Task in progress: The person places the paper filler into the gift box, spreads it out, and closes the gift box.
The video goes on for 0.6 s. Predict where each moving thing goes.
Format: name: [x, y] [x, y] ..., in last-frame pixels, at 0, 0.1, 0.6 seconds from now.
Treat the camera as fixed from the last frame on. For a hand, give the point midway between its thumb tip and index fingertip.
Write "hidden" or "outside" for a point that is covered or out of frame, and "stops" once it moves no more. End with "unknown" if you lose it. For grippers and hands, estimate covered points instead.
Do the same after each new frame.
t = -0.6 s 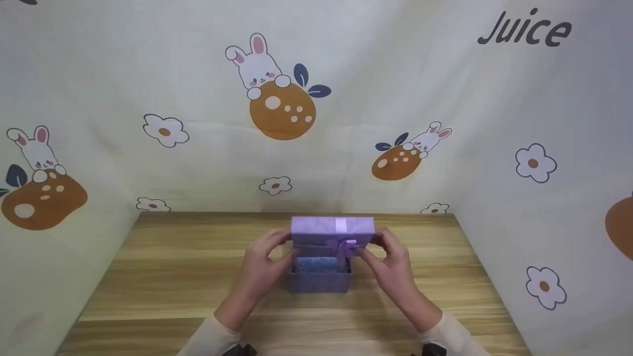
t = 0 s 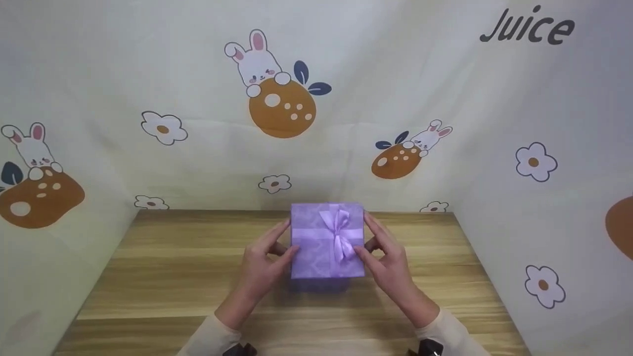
right hand: [356, 236] [352, 243] [344, 247]

